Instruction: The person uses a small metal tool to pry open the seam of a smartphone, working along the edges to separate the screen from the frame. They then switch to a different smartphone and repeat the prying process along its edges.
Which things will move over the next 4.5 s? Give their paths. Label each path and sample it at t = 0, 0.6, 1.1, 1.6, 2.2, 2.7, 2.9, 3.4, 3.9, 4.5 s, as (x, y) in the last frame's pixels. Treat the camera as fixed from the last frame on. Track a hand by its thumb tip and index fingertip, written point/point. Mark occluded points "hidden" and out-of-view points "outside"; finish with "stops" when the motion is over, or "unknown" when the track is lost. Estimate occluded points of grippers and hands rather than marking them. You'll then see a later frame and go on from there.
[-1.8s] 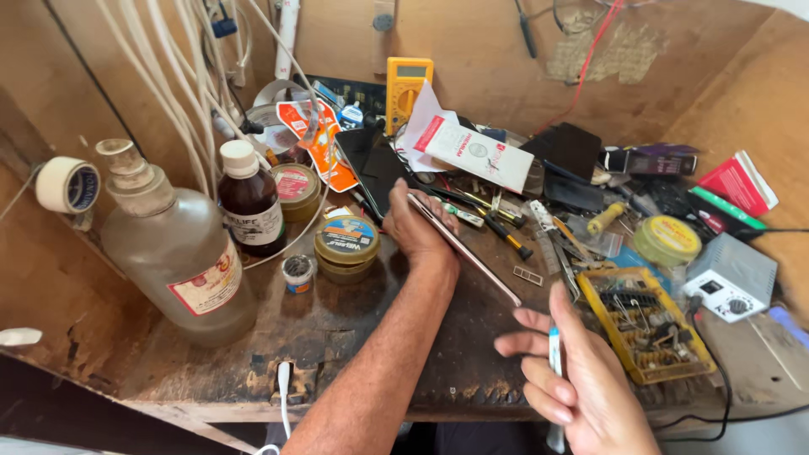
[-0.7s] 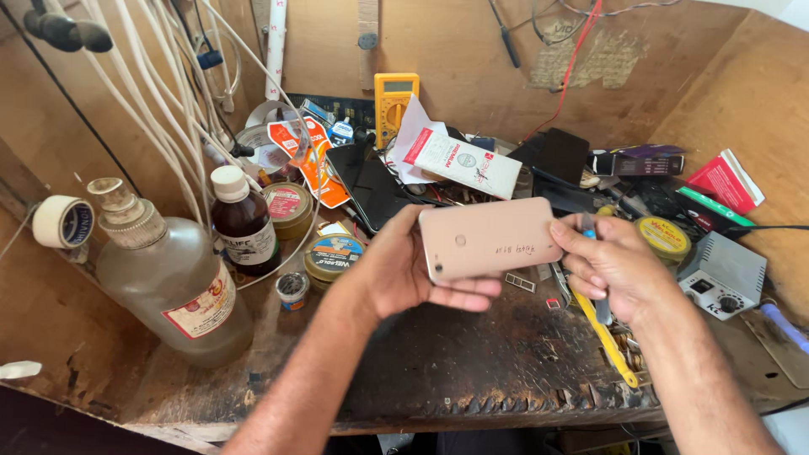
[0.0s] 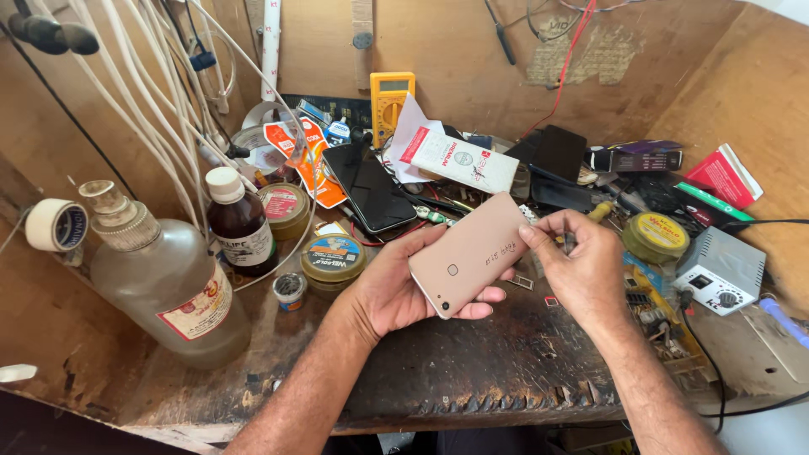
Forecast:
rose-gold smartphone: (470, 254) (463, 245) (459, 238) (427, 233) (431, 234) (456, 244) (455, 242) (452, 244) (447, 248) (450, 253)
thin metal pry tool: (564, 240) (547, 266) (530, 266) (525, 273) (529, 281) (493, 241) (476, 223) (452, 194) (454, 203) (457, 214)
left hand: (444, 222)/(501, 241) (481, 256)/(459, 210) (459, 190)/(449, 196) (405, 173)/(456, 177) (413, 177)/(461, 181) (424, 184)/(416, 185) (418, 187)/(420, 182) (420, 188)/(421, 183) (403, 185)/(418, 190) (401, 192)/(414, 194)
right hand: (528, 233)/(536, 236) (522, 273)/(535, 268) (498, 252)/(494, 245) (539, 227)/(497, 260) (531, 240)/(495, 268) (490, 219)/(484, 205) (473, 206)/(476, 192) (456, 194)/(460, 183) (443, 198)/(445, 187) (453, 213)/(456, 204)

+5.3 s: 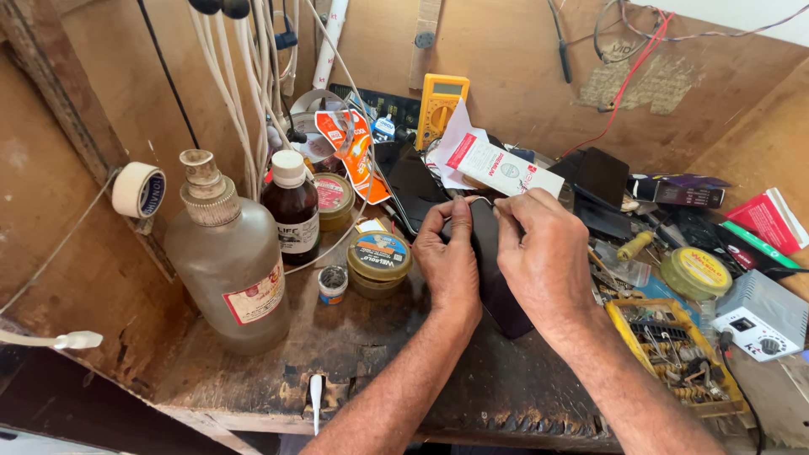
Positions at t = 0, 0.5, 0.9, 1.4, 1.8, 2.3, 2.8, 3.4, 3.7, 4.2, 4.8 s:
rose-gold smartphone: (494, 269) (501, 270) (501, 274) (493, 277) (501, 276) (510, 278) (516, 249) (530, 243) stops
thin metal pry tool: hidden hidden hidden hidden (482, 200) (530, 218) (547, 198) hidden hidden hidden hidden
left hand: (461, 200)/(473, 203) (456, 201)/(470, 205) (459, 202)/(472, 205) (458, 203)/(469, 206) (463, 204)/(472, 211) (489, 220)/(477, 215) (493, 202)/(487, 182) (558, 214)/(500, 178) (564, 211)/(515, 178) (568, 213)/(521, 180) (567, 219)/(525, 179)
right hand: (500, 211)/(500, 203) (498, 206)/(500, 198) (498, 207)/(499, 204) (495, 211)/(496, 207) (500, 202)/(497, 202) (522, 224)/(526, 215) (545, 198)/(545, 206) (555, 204)/(562, 201) (567, 200)/(573, 196) stops

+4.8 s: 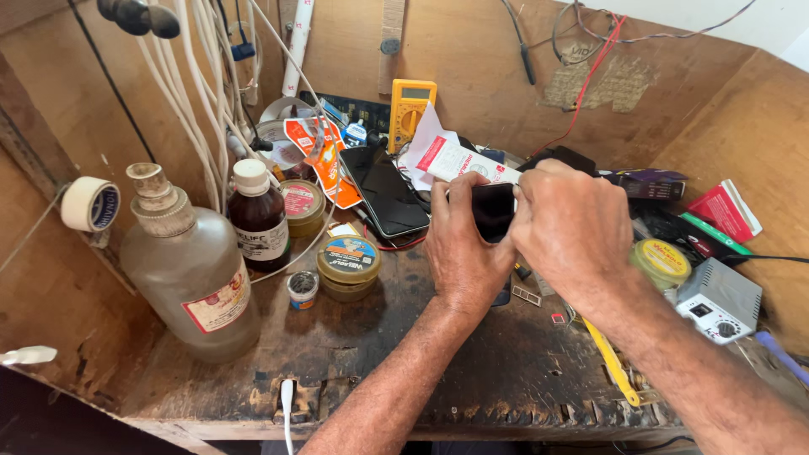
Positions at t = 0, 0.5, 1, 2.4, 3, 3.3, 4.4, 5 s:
thin metal pry tool: hidden hidden hidden (539, 245) (523, 213) (521, 202) hidden hidden
left hand: (522, 215)/(479, 178) (527, 220)/(482, 180) (527, 229)/(493, 184) (519, 222)/(472, 187) (517, 218)/(470, 182) (521, 214)/(477, 181) (523, 230)/(487, 184) (522, 233)/(495, 189)
right hand: (517, 193)/(525, 195) (527, 198)/(534, 193) (549, 198)/(543, 194) (532, 200)/(534, 195) (522, 198)/(526, 194) (521, 199)/(525, 193) (535, 199)/(530, 193) (544, 206)/(532, 201)

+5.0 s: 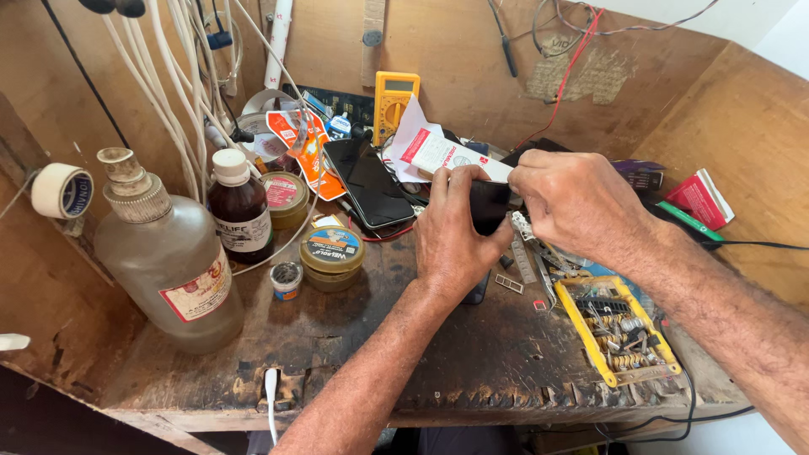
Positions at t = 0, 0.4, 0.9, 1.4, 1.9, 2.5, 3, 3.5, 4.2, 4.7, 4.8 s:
thin metal pry tool: hidden hidden hidden (535, 177) (582, 224) (567, 247) (564, 233) (572, 220) (563, 212) (560, 209) (568, 196)
left hand: (509, 221)/(481, 177) (509, 222)/(481, 177) (506, 222)/(479, 175) (504, 226)/(477, 180) (514, 247)/(476, 172) (510, 256)/(472, 183) (508, 254)/(476, 191) (516, 258)/(485, 193) (515, 256)/(483, 189) (512, 253)/(478, 187) (512, 251)/(475, 187)
right hand: (529, 192)/(518, 188) (529, 192)/(517, 186) (526, 193)/(511, 185) (518, 187)/(514, 173) (558, 215)/(554, 205) (533, 230)/(529, 211) (532, 228)/(529, 210) (544, 230)/(532, 221) (536, 224)/(524, 209) (526, 220)/(514, 209) (534, 210)/(533, 213)

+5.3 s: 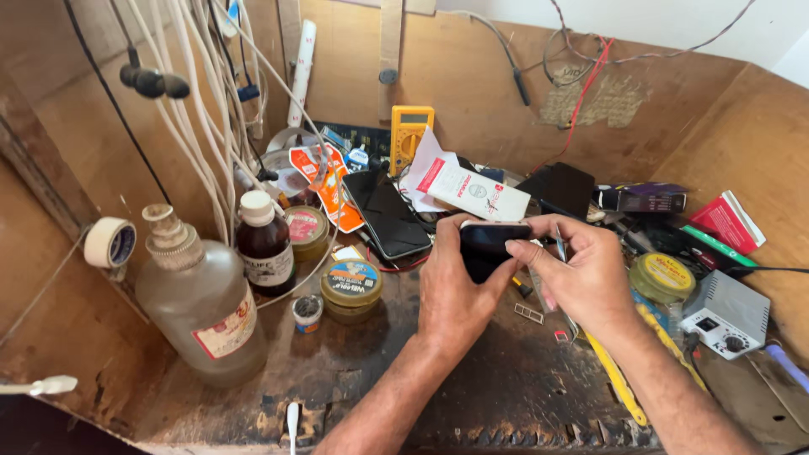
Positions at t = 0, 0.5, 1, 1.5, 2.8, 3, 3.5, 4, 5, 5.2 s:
rose-gold smartphone: (488, 258) (486, 264) (483, 271) (484, 290) (495, 290) (495, 293) (489, 293) stops
thin metal pry tool: (560, 248) (561, 236) (554, 296) (525, 276) (520, 272) (519, 274) (533, 302) (514, 293) (518, 303) (525, 321)
left hand: (519, 258)/(472, 221) (491, 209)/(529, 237) (468, 197)/(474, 250) (471, 212)/(472, 265) (476, 214)/(475, 267) (477, 215)/(475, 266) (475, 213)/(476, 266) (466, 212)/(472, 264) (469, 210)/(474, 259) (473, 211)/(470, 259)
right hand: (514, 246)/(517, 236) (513, 238)/(503, 231) (544, 244)/(520, 248) (520, 263)/(509, 243) (520, 261)/(525, 244) (516, 265)/(517, 247) (517, 263)/(507, 259) (500, 262)/(491, 259) (507, 273)/(500, 262) (508, 282)/(501, 279)

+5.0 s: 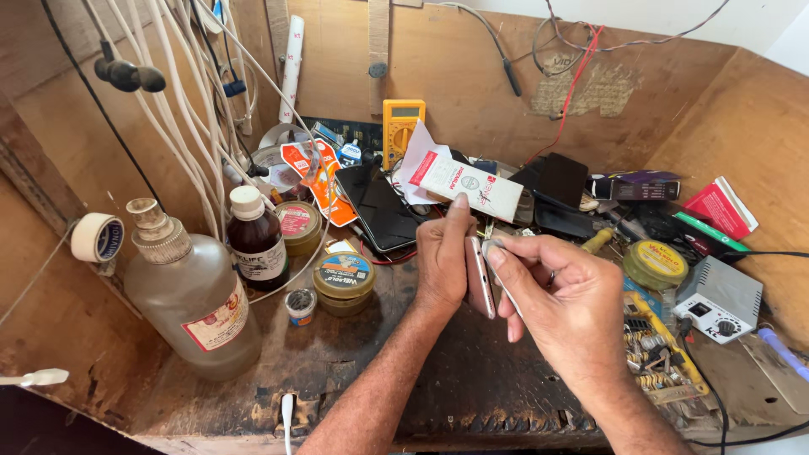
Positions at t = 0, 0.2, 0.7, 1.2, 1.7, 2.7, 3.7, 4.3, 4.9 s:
rose-gold smartphone: (479, 277) (480, 276) (480, 274) (479, 276) (473, 275) (499, 278) (480, 253) (469, 250) (465, 251)
thin metal pry tool: (507, 288) (514, 306) (500, 277) (524, 323) (515, 325) (547, 360) (563, 264) (544, 307) (532, 301)
left hand: (458, 200)/(465, 249) (462, 201)/(461, 249) (459, 200)/(464, 248) (461, 200)/(463, 249) (454, 202)/(465, 250) (465, 206)/(471, 240) (484, 209)/(441, 211) (460, 205)/(421, 216) (452, 207)/(411, 224)
right hand: (495, 259)/(489, 249) (497, 268)/(490, 266) (497, 272)/(493, 263) (503, 288)/(495, 285) (493, 301)/(502, 284) (551, 287)/(498, 326) (543, 243)/(527, 239) (543, 274)/(537, 259) (534, 263)/(538, 253)

